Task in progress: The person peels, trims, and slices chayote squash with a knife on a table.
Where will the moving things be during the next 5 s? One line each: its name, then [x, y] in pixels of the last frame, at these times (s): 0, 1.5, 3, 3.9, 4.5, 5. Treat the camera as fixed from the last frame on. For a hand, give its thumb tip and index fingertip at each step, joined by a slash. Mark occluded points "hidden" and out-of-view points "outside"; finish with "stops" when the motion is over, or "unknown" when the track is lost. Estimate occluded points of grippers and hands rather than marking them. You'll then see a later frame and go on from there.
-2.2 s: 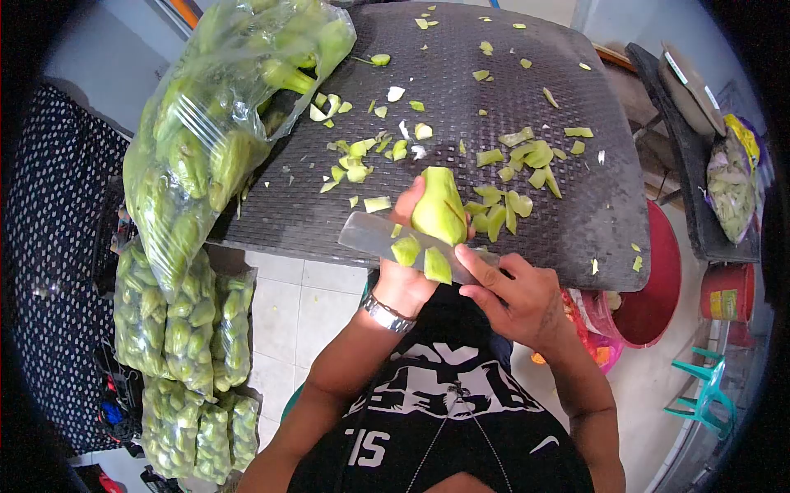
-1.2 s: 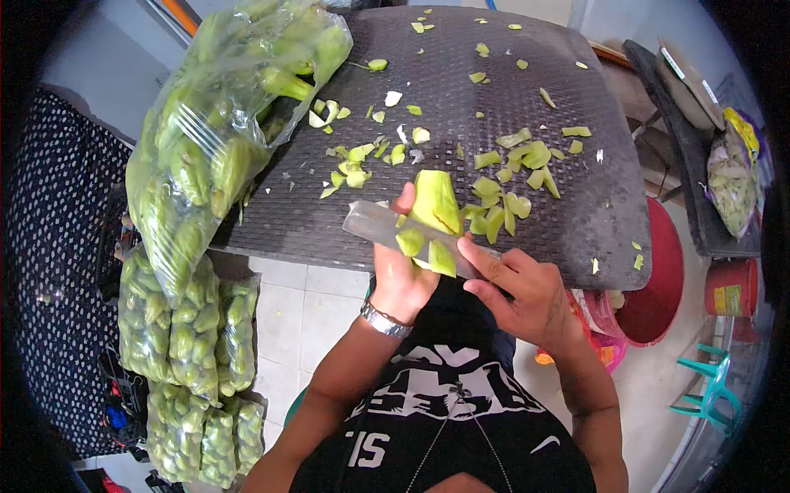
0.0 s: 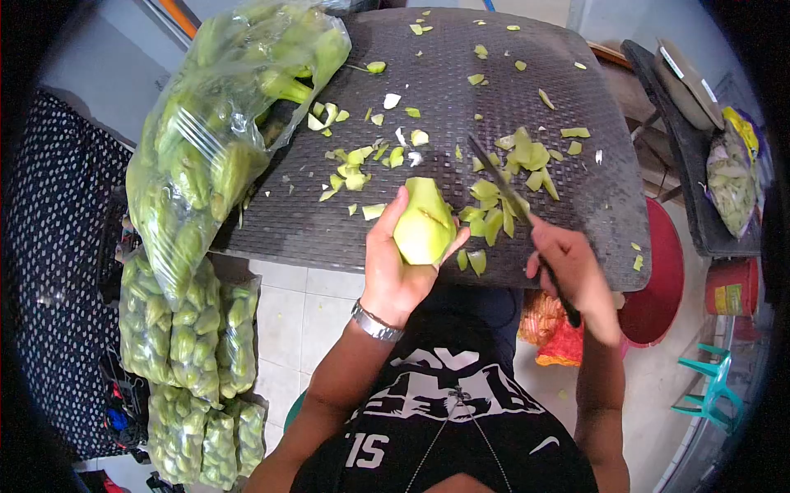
peeled chayote: [423, 223] [436, 214] [440, 246] [438, 244] [433, 224] [415, 209]
black-handled kitchen knife: [510, 197] [432, 247] [477, 212] [484, 201] [530, 187] [509, 219]
left hand: [399, 191]/[429, 187] [401, 191]/[440, 191] [419, 202]/[452, 208] [413, 205]/[456, 213] [401, 197]/[445, 186] [377, 173]/[423, 164]
right hand: [533, 237]/[523, 219] [493, 291]/[486, 247] [527, 254]/[523, 215] [525, 250]/[524, 211] [534, 232]/[514, 221] [527, 280]/[477, 276]

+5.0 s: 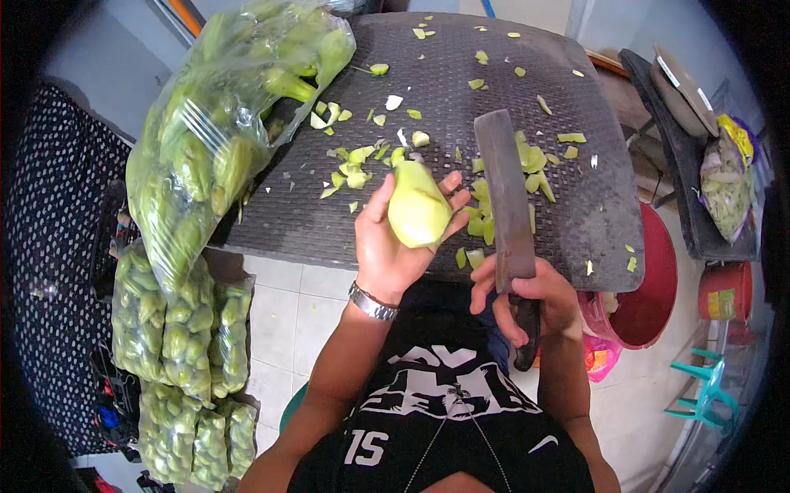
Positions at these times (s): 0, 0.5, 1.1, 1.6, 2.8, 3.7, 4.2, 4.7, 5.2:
peeled chayote: [417, 206] [421, 213] [435, 221] [419, 239] [418, 224] [445, 227] [416, 221] [348, 239] [346, 237]
black-handled kitchen knife: [510, 216] [529, 202] [425, 253] [454, 231] [509, 213] [437, 245] [514, 218] [412, 144] [316, 92]
whole unpeeled green chayote: hidden hidden hidden hidden hidden [431, 151] [431, 151] [440, 163] [332, 104]
left hand: [381, 170]/[426, 163] [394, 181]/[420, 177] [415, 187]/[435, 185] [415, 197]/[420, 183] [409, 179]/[445, 178] [425, 190]/[445, 184] [405, 187]/[427, 177] [327, 214]/[361, 182] [316, 208]/[358, 192]
right hand: [527, 274]/[477, 272] [531, 214]/[501, 225] [457, 287]/[472, 225] [479, 280]/[512, 215] [527, 265]/[556, 206] [464, 284]/[479, 219] [488, 270]/[505, 219] [462, 175]/[450, 136] [345, 115]/[340, 80]

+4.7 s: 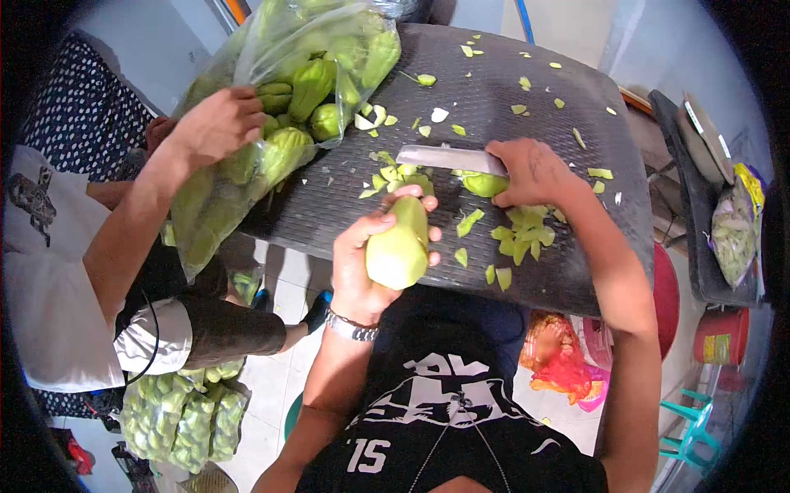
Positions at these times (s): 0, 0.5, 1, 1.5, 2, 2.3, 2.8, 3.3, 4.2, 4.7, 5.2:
peeled chayote: [399, 243] [392, 240] [451, 219] [489, 237] [489, 241] [491, 243] [488, 254] [495, 261] [506, 268] [507, 270] [493, 260]
black-handled kitchen knife: [459, 159] [368, 93] [422, 154] [492, 250] [489, 255] [483, 258] [480, 268] [487, 263] [488, 267] [501, 272] [468, 250]
whole unpeeled green chayote: [485, 182] [384, 108] [399, 107] stops
left hand: [384, 215]/[417, 189] [368, 207]/[408, 199] [435, 181]/[464, 178] [479, 196]/[494, 197] [479, 203]/[493, 201] [481, 206]/[497, 203] [485, 219]/[496, 217] [485, 218]/[493, 216] [486, 211]/[504, 231] [473, 210]/[507, 228] [502, 244]/[492, 213]
right hand: [503, 197]/[496, 157] [395, 120]/[393, 84] [516, 251]/[522, 201] [510, 293]/[522, 246] [508, 297]/[523, 248] [502, 299]/[525, 245] [496, 307]/[518, 252] [506, 304]/[520, 257] [505, 310]/[524, 259] [506, 307]/[513, 268] [497, 302]/[527, 247]

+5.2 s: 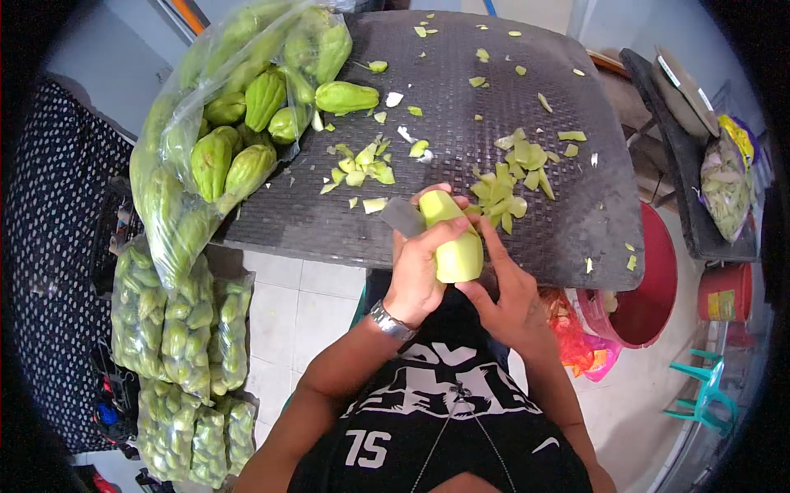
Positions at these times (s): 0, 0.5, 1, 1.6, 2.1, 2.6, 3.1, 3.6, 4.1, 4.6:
peeled chayote: [453, 239] [449, 237] [436, 229] [433, 221] [433, 219] [442, 233] [444, 230] [440, 243] [433, 254] [444, 237]
black-handled kitchen knife: [426, 232] [418, 224] [399, 216] [392, 208] [395, 196] [398, 227] [403, 218] [399, 236] [430, 208] [492, 171]
left hand: [459, 221]/[448, 189] [454, 219]/[459, 197] [440, 214]/[437, 192] [433, 197]/[436, 184] [406, 195]/[433, 181] [417, 233]/[458, 195] [422, 240]/[450, 186] [433, 269]/[445, 194] [431, 273]/[441, 218] [436, 225]/[455, 194]
right hand: [463, 282]/[490, 221] [458, 282]/[490, 219] [450, 271]/[480, 203] [445, 261]/[471, 197] [454, 260]/[476, 196] [482, 268]/[477, 190] [470, 266]/[486, 187] [459, 275]/[468, 189] [481, 262]/[475, 202] [519, 222]/[539, 160]

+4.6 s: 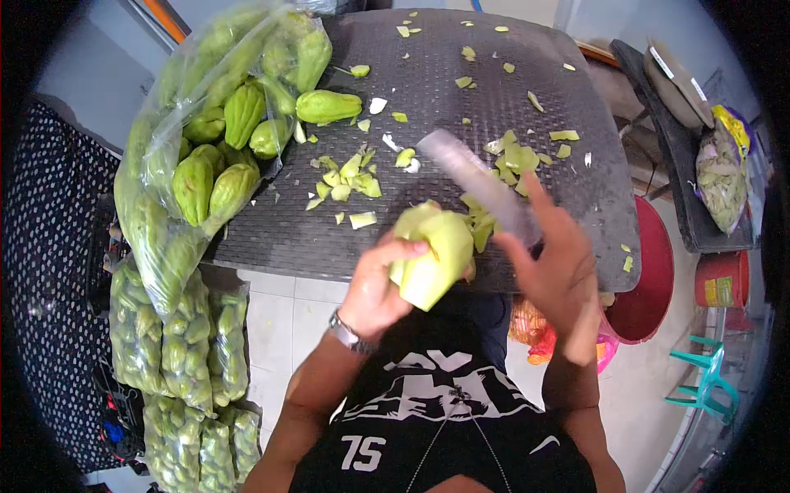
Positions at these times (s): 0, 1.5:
black-handled kitchen knife: [481, 185] [502, 194]
peeled chayote half: [416, 218] [431, 189]
left hand: [423, 246]/[443, 210] [421, 254]/[417, 223]
right hand: [511, 238]/[532, 172] [529, 208]/[525, 209]

